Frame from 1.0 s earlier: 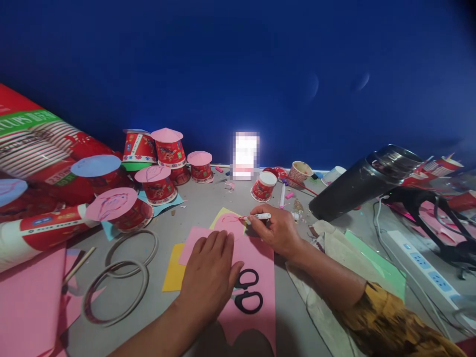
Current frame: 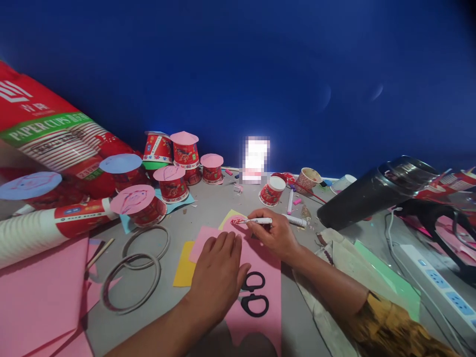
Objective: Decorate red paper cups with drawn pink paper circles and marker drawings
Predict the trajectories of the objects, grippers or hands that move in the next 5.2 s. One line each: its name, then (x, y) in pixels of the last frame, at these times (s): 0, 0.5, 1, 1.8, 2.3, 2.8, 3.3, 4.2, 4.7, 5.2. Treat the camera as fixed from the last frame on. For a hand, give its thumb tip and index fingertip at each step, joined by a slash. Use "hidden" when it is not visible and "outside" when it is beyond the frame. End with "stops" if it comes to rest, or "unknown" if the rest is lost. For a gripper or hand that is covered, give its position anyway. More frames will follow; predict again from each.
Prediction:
white marker with red tip: (255, 221) (256, 220) (259, 219) (273, 208) (299, 192) (289, 215) (298, 211) (296, 208) (299, 207) (305, 210)
left hand: (245, 261)/(240, 241) (244, 261)/(240, 241) (243, 261)/(241, 241) (241, 258)/(240, 240) (240, 257)/(240, 239) (241, 257)/(239, 239) (240, 256)/(239, 241) (240, 255)/(238, 240) (241, 255)/(241, 241) (236, 251)/(237, 248)
right hand: (248, 222)/(247, 222) (249, 220)/(248, 223) (252, 220)/(251, 220) (271, 207)/(270, 210) (294, 190)/(292, 188) (296, 221)/(292, 218) (305, 218)/(301, 212) (305, 214)/(299, 210) (304, 218)/(299, 217) (284, 236)/(284, 239)

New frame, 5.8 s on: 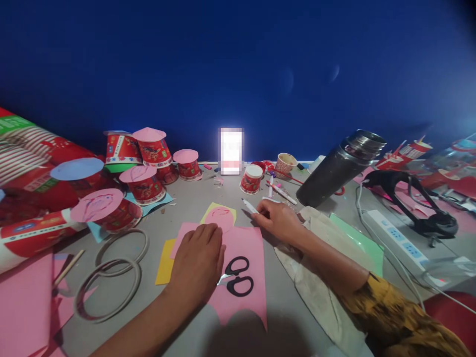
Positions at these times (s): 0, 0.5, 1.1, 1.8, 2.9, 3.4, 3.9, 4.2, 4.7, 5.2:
white marker with blue end: (253, 210) (239, 198) (236, 207) (232, 211) (232, 211) (230, 213) (232, 210) (231, 207) (230, 207) (238, 192)
right hand: (255, 215)/(257, 215) (229, 218)/(225, 193) (231, 207)/(232, 208) (228, 214)/(225, 213) (226, 212)/(225, 212) (224, 213)/(221, 215) (225, 211)/(224, 211) (224, 208)/(224, 209) (222, 208)/(223, 210) (232, 189)/(233, 194)

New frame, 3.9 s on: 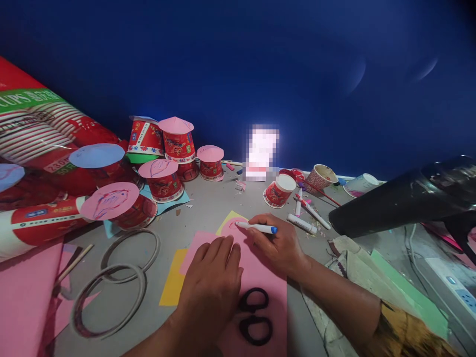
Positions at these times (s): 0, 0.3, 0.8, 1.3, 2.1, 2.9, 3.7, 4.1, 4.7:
white marker with blue end: (257, 227) (256, 223) (254, 223) (267, 207) (250, 213) (260, 210) (265, 210) stops
right hand: (249, 227)/(246, 226) (248, 223)/(247, 223) (245, 223)/(245, 224) (261, 203)/(260, 207) (240, 217)/(240, 217) (249, 210)/(251, 214) (254, 208)/(257, 215) stops

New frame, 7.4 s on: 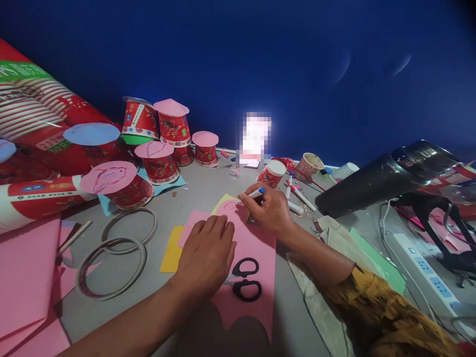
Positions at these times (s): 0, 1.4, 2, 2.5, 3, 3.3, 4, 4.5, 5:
right hand: (241, 195)/(245, 200) (244, 192)/(246, 198) (240, 192)/(244, 198) (234, 196)/(237, 201) (238, 193)/(241, 198) (233, 197)/(236, 203) stops

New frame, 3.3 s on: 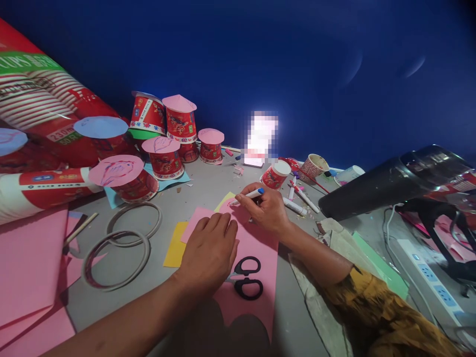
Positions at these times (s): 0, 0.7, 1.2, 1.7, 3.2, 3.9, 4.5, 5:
white marker with blue end: (250, 195) (248, 197) (247, 197) (248, 197) (258, 197) (255, 198) (256, 198) (261, 195)
right hand: (238, 195)/(240, 201) (236, 195)/(239, 201) (236, 194)/(239, 201) (236, 195)/(239, 201) (249, 193)/(252, 201) (244, 196)/(247, 203) (246, 195)/(250, 202) (250, 192)/(254, 201)

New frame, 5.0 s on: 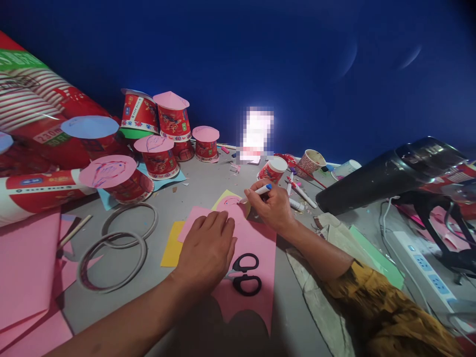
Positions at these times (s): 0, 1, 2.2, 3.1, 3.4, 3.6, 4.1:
white marker with blue end: (257, 192) (257, 192) (252, 196) (250, 197) (250, 195) (247, 196) (245, 196)
right hand: (247, 189)/(251, 199) (247, 189)/(253, 196) (242, 196)/(246, 200) (238, 196)/(242, 200) (239, 196)/(244, 200) (236, 197)/(240, 201) (233, 197)/(237, 200)

